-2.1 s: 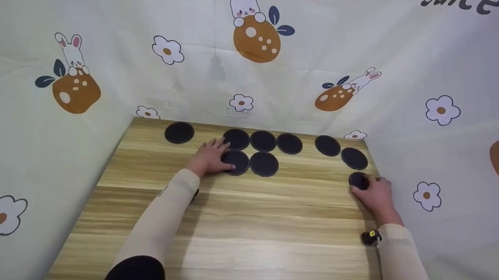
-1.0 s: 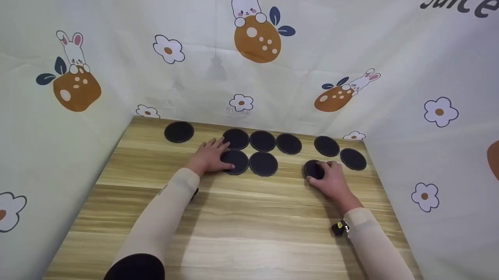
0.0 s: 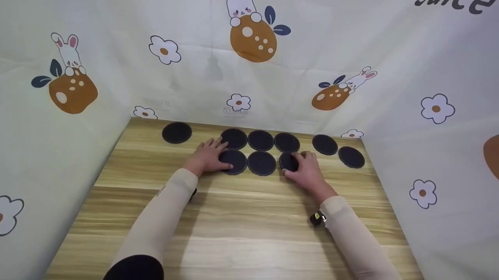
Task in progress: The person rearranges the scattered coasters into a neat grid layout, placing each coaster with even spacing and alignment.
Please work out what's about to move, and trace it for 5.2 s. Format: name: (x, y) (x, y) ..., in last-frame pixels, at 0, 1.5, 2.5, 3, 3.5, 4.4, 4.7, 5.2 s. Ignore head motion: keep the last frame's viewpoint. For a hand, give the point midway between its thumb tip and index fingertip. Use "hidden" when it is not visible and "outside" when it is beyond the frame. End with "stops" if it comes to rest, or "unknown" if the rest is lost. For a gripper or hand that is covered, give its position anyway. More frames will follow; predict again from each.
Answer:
right hand: (285, 165) (282, 166) (281, 167) (284, 165) (298, 162) (340, 155) (346, 154) (348, 156)

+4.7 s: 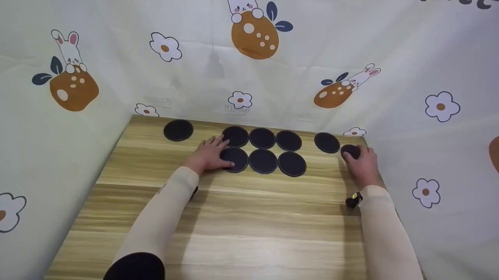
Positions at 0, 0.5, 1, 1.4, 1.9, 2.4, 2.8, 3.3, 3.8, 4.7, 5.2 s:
round black coaster: (353, 155) (353, 155) (352, 154) (351, 155) (350, 156) (344, 158) (335, 161) (324, 163) (312, 171) (297, 184) (296, 188)
right hand: (349, 152) (350, 155) (347, 155) (346, 156) (346, 159) (341, 160) (331, 164) (319, 167) (306, 176) (291, 189) (290, 194)

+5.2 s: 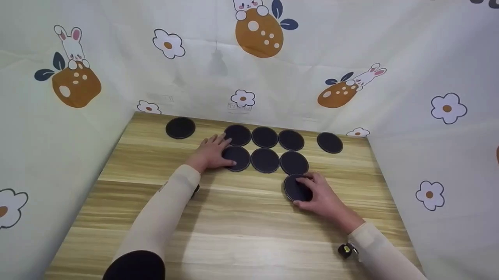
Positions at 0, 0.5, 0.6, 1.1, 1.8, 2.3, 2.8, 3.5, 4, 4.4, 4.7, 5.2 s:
right hand: (292, 194) (292, 196) (292, 196) (292, 197) (291, 197) (294, 192) (317, 163) (329, 141) (329, 141) (325, 144) stops

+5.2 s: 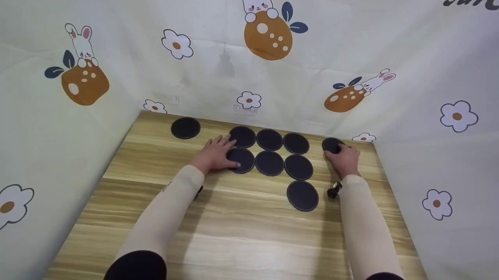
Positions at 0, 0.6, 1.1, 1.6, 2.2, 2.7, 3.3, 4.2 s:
round black coaster: (334, 147) (327, 146) (318, 151) (309, 158) (293, 170) (283, 178) (275, 185) (270, 193)
right hand: (330, 150) (324, 149) (315, 155) (305, 163) (288, 175) (278, 183) (270, 189) (266, 198)

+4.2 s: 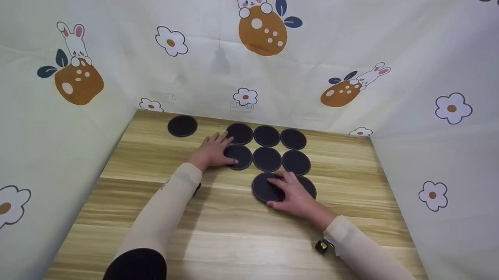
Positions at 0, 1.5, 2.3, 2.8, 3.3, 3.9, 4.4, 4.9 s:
right hand: (264, 193) (263, 193) (270, 188) (274, 185) (287, 181) (298, 181) stops

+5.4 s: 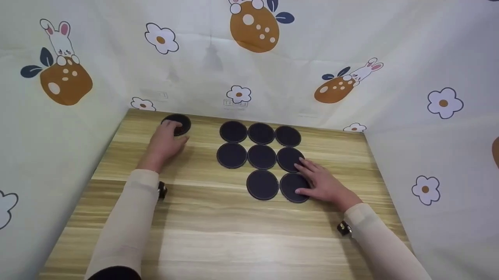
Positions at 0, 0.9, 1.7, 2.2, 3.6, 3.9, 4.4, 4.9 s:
round black coaster: (176, 124) (177, 124) (178, 125) (179, 125) (206, 145) (213, 155) (224, 171) (229, 180)
left hand: (181, 133) (176, 124) (173, 129) (174, 132) (200, 148) (208, 158) (218, 173) (223, 183)

